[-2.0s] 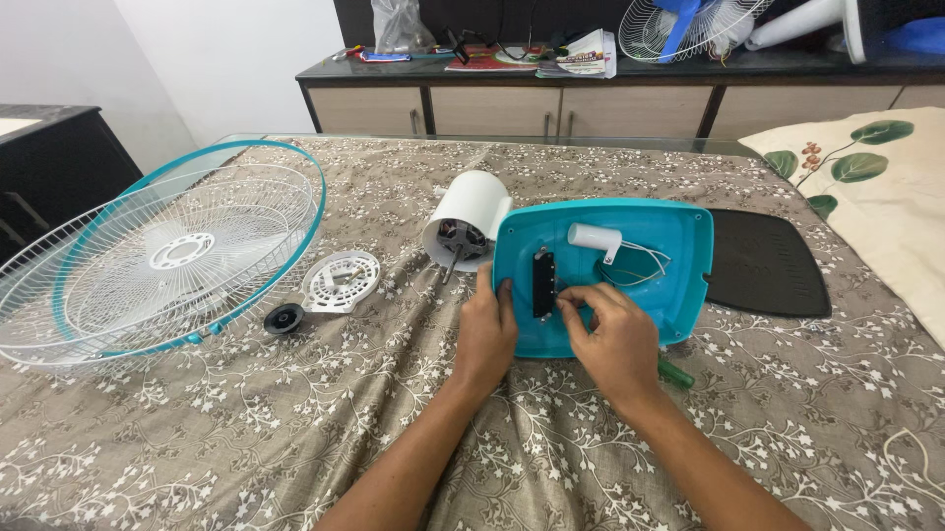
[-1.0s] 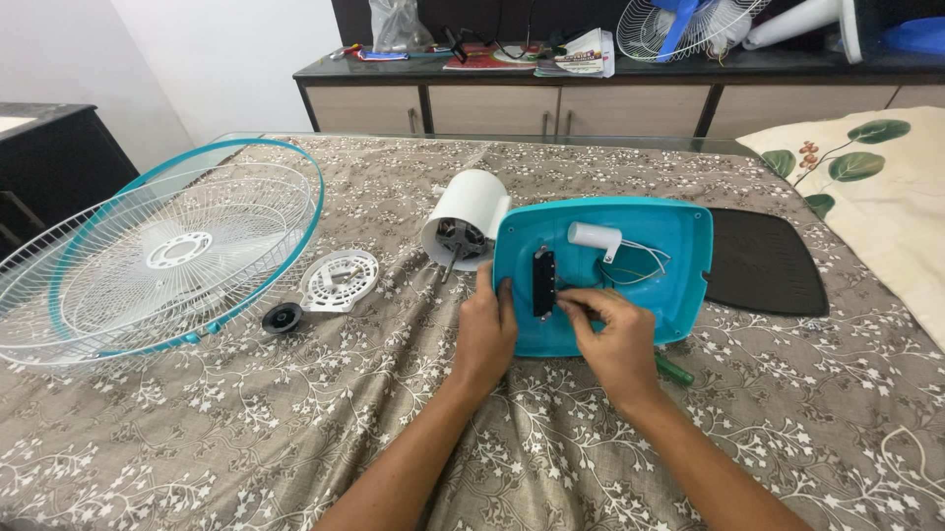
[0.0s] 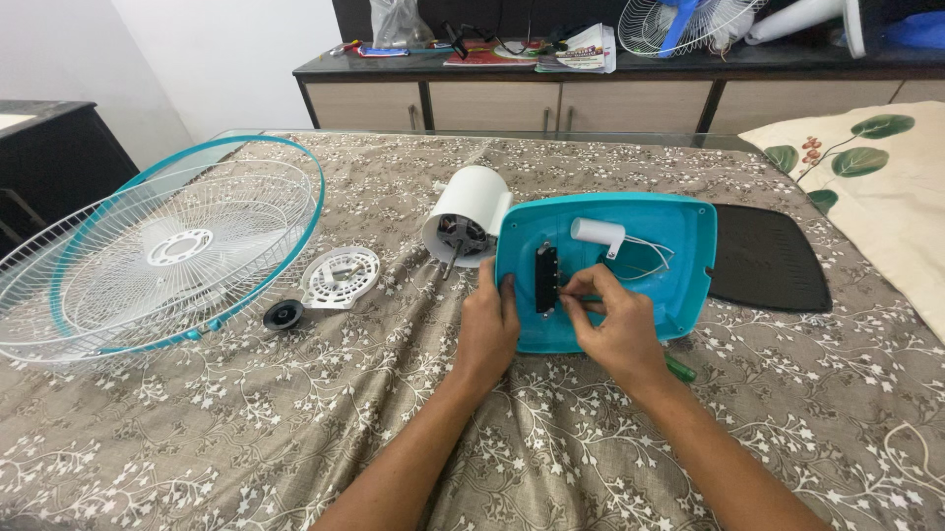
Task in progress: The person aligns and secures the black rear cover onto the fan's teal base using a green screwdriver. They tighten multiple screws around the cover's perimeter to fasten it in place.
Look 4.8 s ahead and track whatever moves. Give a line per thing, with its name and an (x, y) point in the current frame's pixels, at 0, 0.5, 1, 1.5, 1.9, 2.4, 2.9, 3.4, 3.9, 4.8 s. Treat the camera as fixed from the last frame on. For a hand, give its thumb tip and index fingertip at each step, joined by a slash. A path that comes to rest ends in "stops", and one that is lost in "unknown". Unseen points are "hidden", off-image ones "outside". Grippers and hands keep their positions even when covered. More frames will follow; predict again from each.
left hand: (510, 278)/(507, 265) (510, 277)/(507, 264) (511, 276)/(508, 264) (510, 277)/(507, 264) (511, 277)/(508, 264) (511, 278)/(508, 265) (511, 276)/(508, 266) (514, 275)/(509, 266) (537, 286)/(510, 263) (536, 284)/(509, 266)
right hand: (562, 298)/(570, 289) (565, 296)/(573, 285) (567, 294)/(573, 272) (564, 298)/(581, 251) (561, 299)/(569, 251) (561, 296)/(561, 250) (567, 303)/(576, 263) (575, 307)/(586, 306) (571, 303)/(566, 278) (564, 305)/(547, 256)

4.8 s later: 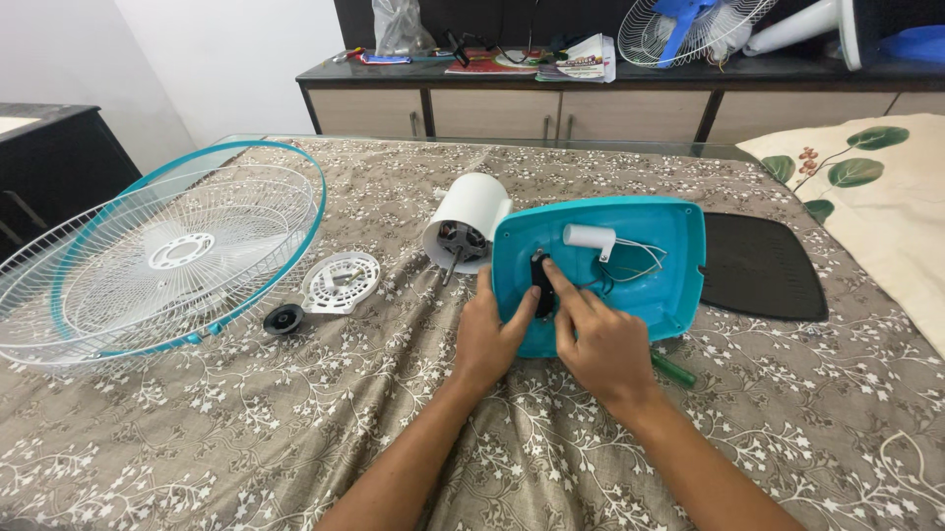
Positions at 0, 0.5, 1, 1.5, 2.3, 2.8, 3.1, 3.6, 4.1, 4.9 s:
teal fan base with white motor: (598, 276) (591, 276) (569, 271) (578, 272) (582, 272) (583, 270) (567, 248) (572, 247) (582, 247) (576, 252)
black vented base cover: (758, 265) (758, 265) (758, 265) (751, 269) (789, 262) (801, 249) (814, 262) (653, 269) (602, 285) (605, 295)
left hand: (536, 290)/(510, 271) (544, 301)/(517, 267) (527, 293)/(497, 267) (529, 292)/(492, 263) (523, 288)/(485, 260) (490, 279)/(478, 254) (484, 283)/(457, 249) (508, 298)/(500, 281) (498, 326)/(482, 237) (549, 384)/(483, 237)
right hand: (565, 310)/(548, 261) (610, 288)/(628, 256) (696, 273)/(711, 264) (711, 312)/(712, 308) (789, 251)/(792, 255) (934, 321)/(919, 311) (940, 346)/(925, 340) (769, 276)/(746, 282) (718, 278)/(702, 288) (710, 261)/(703, 251)

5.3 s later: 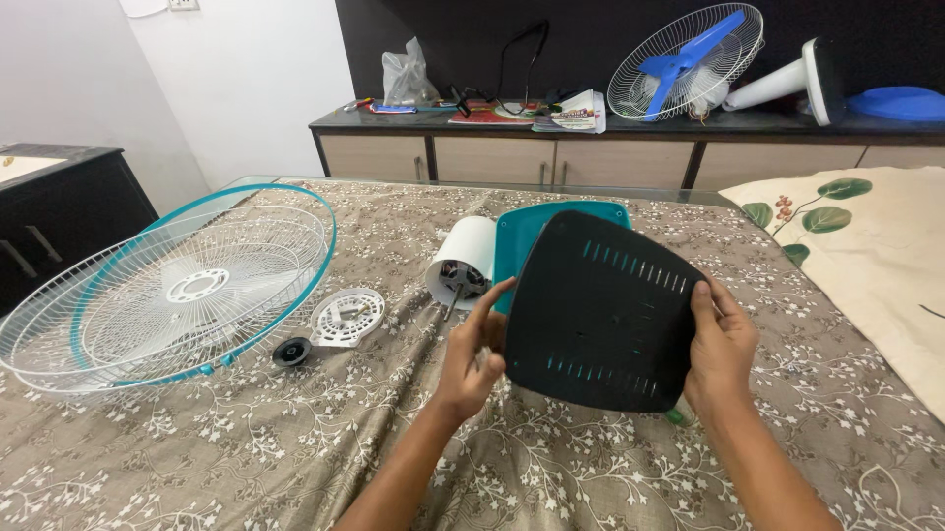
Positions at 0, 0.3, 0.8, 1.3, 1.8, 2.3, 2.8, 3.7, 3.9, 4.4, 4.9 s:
black vented base cover: (602, 313) (564, 326) (531, 295) (555, 294) (581, 286) (555, 257) (588, 275) (569, 284) (566, 286) (570, 281) (573, 282)
green screwdriver: (673, 416) (673, 416) (675, 405) (718, 381) (752, 363) stops
left hand: (506, 354)/(505, 282) (489, 311)/(496, 300) (456, 302)/(462, 296) (493, 308)/(476, 297) (538, 334)/(525, 311) (542, 341)/(529, 320) (522, 331)/(509, 304) (508, 319)/(493, 323) (510, 321)/(496, 329) (514, 324)/(498, 304) (513, 328)/(497, 300)
right hand: (701, 286)/(690, 273) (688, 294)/(657, 303) (646, 393)/(648, 362) (705, 293)/(708, 310) (633, 309)/(639, 361) (601, 322)/(593, 319) (648, 311)/(660, 289) (627, 319)/(646, 300) (624, 318)/(645, 300) (625, 323)/(638, 300) (628, 325)/(636, 311)

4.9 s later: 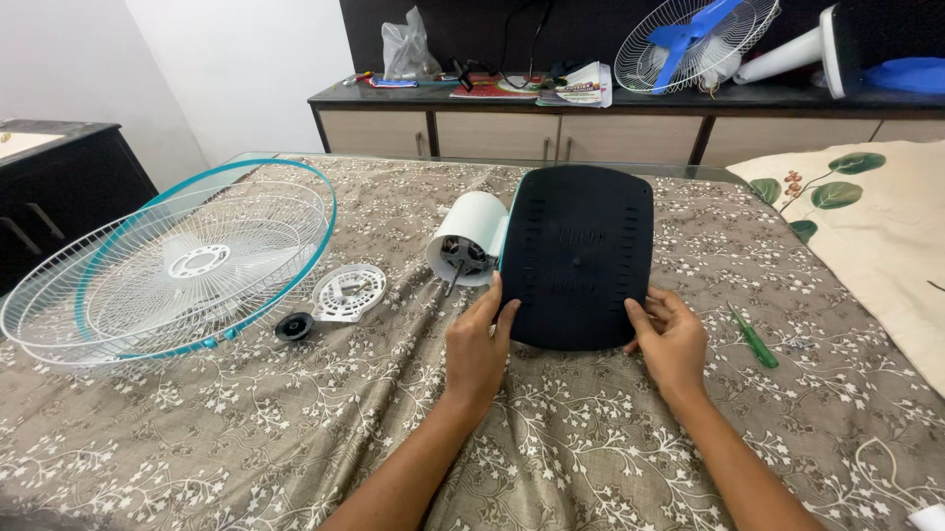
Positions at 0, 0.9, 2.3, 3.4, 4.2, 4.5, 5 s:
teal fan base with white motor: (574, 260) (571, 261) (566, 263) (574, 284) stops
black vented base cover: (576, 258) (572, 258) (565, 260) (574, 282) stops
left hand: (514, 304)/(498, 276) (514, 305)/(492, 279) (511, 304)/(493, 290) (529, 300)/(508, 278) (555, 209)/(536, 191) (551, 203)/(534, 191) (567, 213)/(557, 181)
right hand: (631, 302)/(640, 289) (632, 298)/(641, 285) (630, 301)/(637, 280) (634, 288)/(631, 285) (633, 282)/(629, 279) (632, 281)/(628, 277) (629, 279)/(622, 274)

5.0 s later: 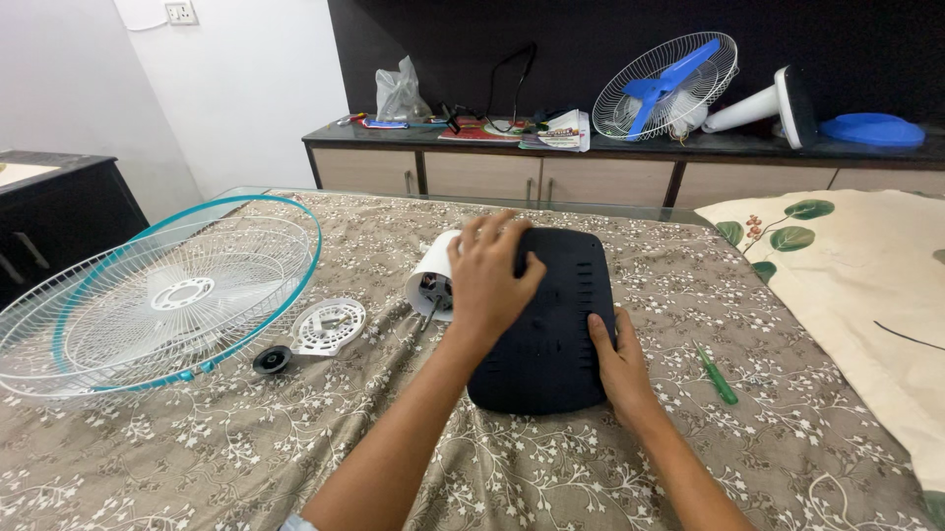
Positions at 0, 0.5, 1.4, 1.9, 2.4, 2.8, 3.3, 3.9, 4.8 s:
left hand: (533, 253)/(524, 223) (623, 262)/(596, 233) (635, 264)/(581, 238) (627, 287)/(577, 240) (588, 310)/(571, 243) (558, 329)/(523, 270) (528, 344)/(469, 294) (508, 342)/(463, 287) (509, 340)/(467, 289)
right hand: (595, 316)/(591, 310) (599, 318)/(595, 309) (598, 325)/(590, 316) (591, 321)/(587, 315) (593, 320)/(588, 307) (589, 321)/(585, 307) (607, 322)/(611, 320) (791, 390)/(785, 375) (674, 326)/(676, 316)

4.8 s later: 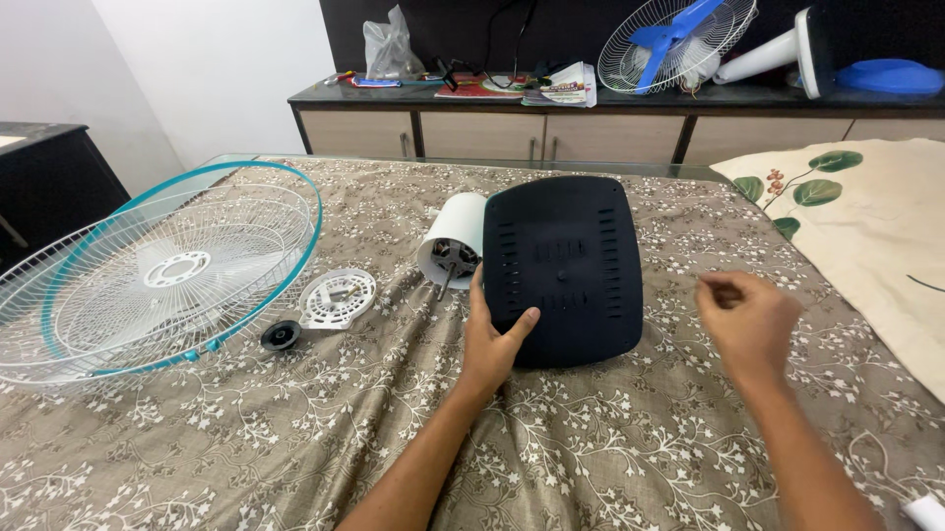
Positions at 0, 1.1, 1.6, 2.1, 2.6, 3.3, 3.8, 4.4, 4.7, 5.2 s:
green screwdriver: (745, 336) (745, 336) (745, 336) (745, 336) (745, 336) (745, 336) (745, 336) (740, 327) (720, 316) (668, 355)
small silver screw: (698, 276) (621, 337) (623, 352) (629, 345) (628, 349) (626, 352) (624, 349) (629, 340) stops
right hand: (703, 288)/(705, 278) (628, 346)/(623, 333) (633, 360)/(625, 349) (636, 356)/(635, 343) (629, 350)/(627, 341) (632, 350)/(629, 342) (631, 350)/(627, 345) (737, 335)/(743, 311) (717, 311)/(700, 308) (656, 368)/(649, 341)

